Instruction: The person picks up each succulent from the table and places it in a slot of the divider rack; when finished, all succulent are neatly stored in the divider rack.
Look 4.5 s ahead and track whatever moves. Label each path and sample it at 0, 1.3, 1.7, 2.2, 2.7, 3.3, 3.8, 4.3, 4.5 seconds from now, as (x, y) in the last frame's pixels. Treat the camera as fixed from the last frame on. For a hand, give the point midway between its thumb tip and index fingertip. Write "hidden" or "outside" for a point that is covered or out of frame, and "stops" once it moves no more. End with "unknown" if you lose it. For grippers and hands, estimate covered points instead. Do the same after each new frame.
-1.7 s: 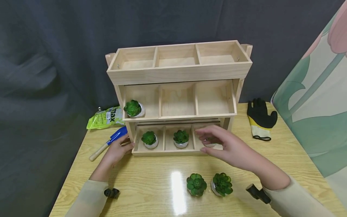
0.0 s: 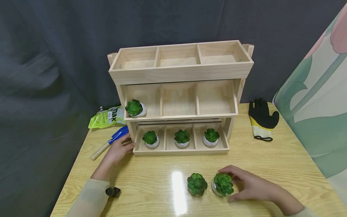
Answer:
green succulent in white pot: (222, 185) (222, 182) (220, 176) (217, 165) (212, 145) (193, 120) (184, 103) (177, 98) (176, 97)
right hand: (228, 185) (226, 183) (223, 177) (220, 166) (216, 146) (198, 122) (189, 106) (182, 99) (180, 99)

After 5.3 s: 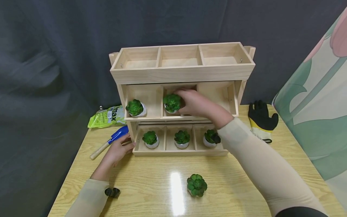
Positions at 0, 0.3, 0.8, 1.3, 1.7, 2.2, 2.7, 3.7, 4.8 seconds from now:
right hand: (177, 105) (181, 103) (185, 103) (197, 107) (205, 125) (209, 152) (209, 169) (201, 186) (201, 182)

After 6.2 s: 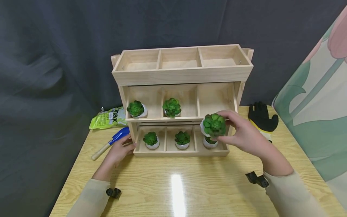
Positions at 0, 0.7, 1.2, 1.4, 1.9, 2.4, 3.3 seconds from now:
green succulent in white pot: (213, 126) (215, 102) (212, 100) (211, 100) (209, 101) (208, 104) (209, 107)
right hand: (218, 129) (221, 105) (217, 101) (216, 100) (215, 102) (215, 105) (232, 116)

